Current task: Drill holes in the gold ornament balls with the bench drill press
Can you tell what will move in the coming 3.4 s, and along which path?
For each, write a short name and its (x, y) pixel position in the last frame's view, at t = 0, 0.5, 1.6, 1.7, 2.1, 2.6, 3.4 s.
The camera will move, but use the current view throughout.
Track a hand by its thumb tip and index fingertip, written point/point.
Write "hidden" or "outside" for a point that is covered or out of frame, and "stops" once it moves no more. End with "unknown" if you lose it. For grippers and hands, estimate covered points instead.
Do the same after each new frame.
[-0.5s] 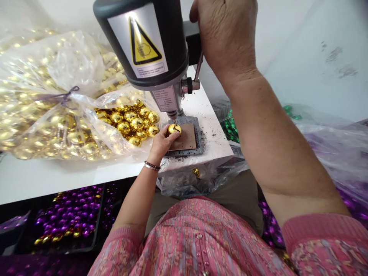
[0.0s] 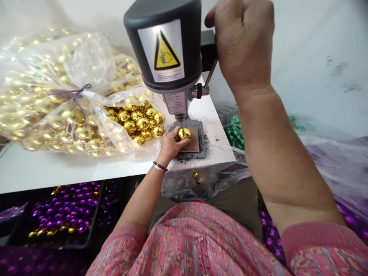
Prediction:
gold ornament ball: (184, 135) (186, 134) (189, 133) (189, 134) (188, 133) (187, 150) (198, 188)
drill press lever with red knob: (210, 86) (209, 101) (203, 111) (207, 111) (208, 103) (213, 84) (211, 85)
left hand: (187, 139)/(182, 128) (188, 140)/(183, 128) (188, 140)/(181, 128) (188, 140)/(182, 129) (188, 141)/(182, 129) (184, 160)/(179, 144) (158, 136)/(160, 127)

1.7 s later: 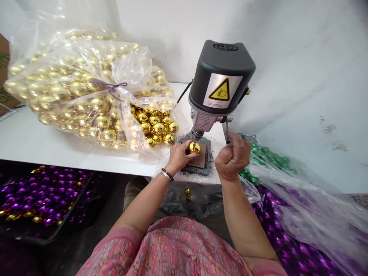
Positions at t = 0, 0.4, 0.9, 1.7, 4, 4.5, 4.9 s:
gold ornament ball: (194, 148) (194, 146) (190, 162) (192, 203) stops
gold ornament ball: hidden hidden (169, 141) (166, 136) (193, 148) stops
drill press lever with red knob: (227, 134) (232, 128) (240, 115) (240, 116) hidden (233, 131) (231, 132)
left hand: (196, 154)/(192, 142) (196, 154)/(192, 143) (190, 172)/(188, 155) (168, 143)/(172, 134) (197, 154)/(193, 140) stops
right hand: (229, 147)/(225, 131) (241, 133)/(234, 118) (263, 92)/(242, 90) (264, 95)/(241, 95) unknown

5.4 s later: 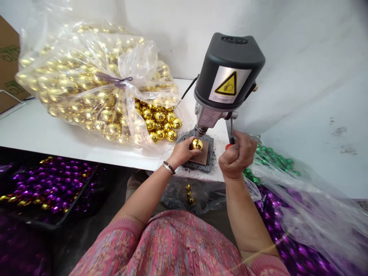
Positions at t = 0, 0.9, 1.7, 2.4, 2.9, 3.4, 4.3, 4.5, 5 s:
gold ornament ball: (197, 145) (177, 197) hidden hidden hidden hidden hidden hidden hidden
gold ornament ball: (171, 136) (172, 135) (192, 143) (192, 141) (194, 141) (198, 144) stops
drill press lever with red knob: (232, 131) (249, 106) (249, 105) (249, 106) (244, 99) (244, 99) (236, 127) (234, 129) (231, 131)
left hand: (199, 151)/(197, 139) (171, 138)/(172, 130) (194, 146)/(191, 139) (193, 145)/(190, 136) (195, 146)/(193, 139) (198, 151)/(197, 138) stops
right hand: (235, 146)/(233, 130) (286, 76)/(258, 75) (283, 71)/(258, 76) (286, 68)/(259, 79) (283, 46)/(256, 66) (279, 47)/(252, 63) (244, 140)/(239, 117) (242, 142)/(237, 122) (236, 146)/(232, 130)

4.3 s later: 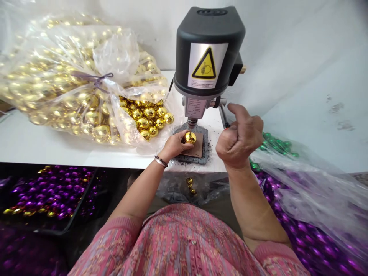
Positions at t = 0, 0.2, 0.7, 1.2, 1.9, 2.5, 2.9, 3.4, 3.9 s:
gold ornament ball: (190, 138) (189, 139) (188, 138) (188, 139) (167, 198) hidden hidden hidden hidden
gold ornament ball: (168, 119) (168, 119) (168, 119) (168, 119) (168, 118) (170, 130) (179, 139) (185, 137) (189, 138)
drill press lever with red knob: (223, 116) (222, 118) (220, 120) (229, 108) (235, 89) (235, 87) stops
left hand: (192, 145)/(190, 131) (193, 145)/(191, 132) (193, 145)/(191, 134) (193, 146)/(191, 134) (167, 124)/(164, 115) (173, 135)/(170, 123) (182, 142)/(180, 132) (187, 143)/(184, 132) (191, 146)/(191, 132)
right hand: (233, 128)/(225, 104) (231, 131)/(224, 110) (227, 135)/(221, 119) (254, 104)/(238, 91) (278, 43)/(243, 56) (271, 34)/(245, 58) unknown

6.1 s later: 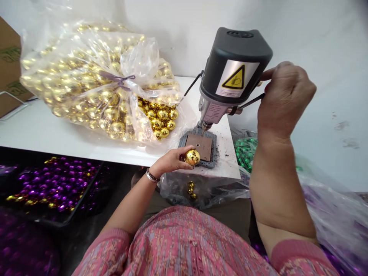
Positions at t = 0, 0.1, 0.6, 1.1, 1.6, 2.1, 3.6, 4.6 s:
gold ornament ball: (193, 157) (191, 163) (186, 194) stops
gold ornament ball: hidden (157, 134) (155, 131) (175, 136) (188, 139) (164, 146) (178, 145) (202, 140)
left hand: (192, 168)/(196, 150) (191, 174)/(196, 155) (161, 137)/(161, 130) (175, 137)/(173, 131) (182, 134)/(187, 137) (151, 138)/(160, 140) (182, 146)/(180, 137) (200, 146)/(198, 139)
right hand: (287, 65)/(256, 80) (286, 65)/(256, 80) (285, 68)/(254, 81) (286, 65)/(255, 83) (283, 66)/(257, 86) (284, 69)/(256, 87) (281, 77)/(255, 90) (280, 69)/(263, 90)

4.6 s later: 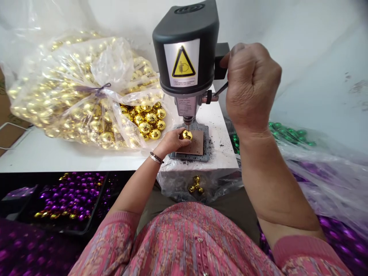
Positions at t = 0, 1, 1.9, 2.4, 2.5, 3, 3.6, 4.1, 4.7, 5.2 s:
gold ornament ball: (186, 136) (190, 137) (190, 137) (190, 136) (190, 137) (188, 155) (198, 192) stops
gold ornament ball: hidden hidden hidden hidden hidden hidden (138, 122) (178, 141) (185, 136) (190, 137)
drill press lever with red knob: (222, 89) (217, 106) (215, 112) (214, 111) (213, 112) (221, 93) (220, 93) (219, 93) (220, 94) (219, 101)
left hand: (190, 141)/(188, 134) (194, 143)/(193, 137) (195, 143)/(192, 138) (194, 143)/(192, 137) (195, 143)/(193, 137) (190, 165)/(192, 146) (143, 133)/(146, 121) (178, 141)/(180, 133) (189, 138)/(187, 131) (193, 142)/(188, 129)
right hand: (236, 43)/(226, 71) (225, 111)/(216, 89) (219, 126)/(213, 108) (216, 131)/(209, 117) (215, 132)/(205, 118) (241, 55)/(215, 67) (241, 63)/(214, 73) (241, 61)/(215, 74) (239, 62)/(214, 76) (231, 94)/(226, 68)

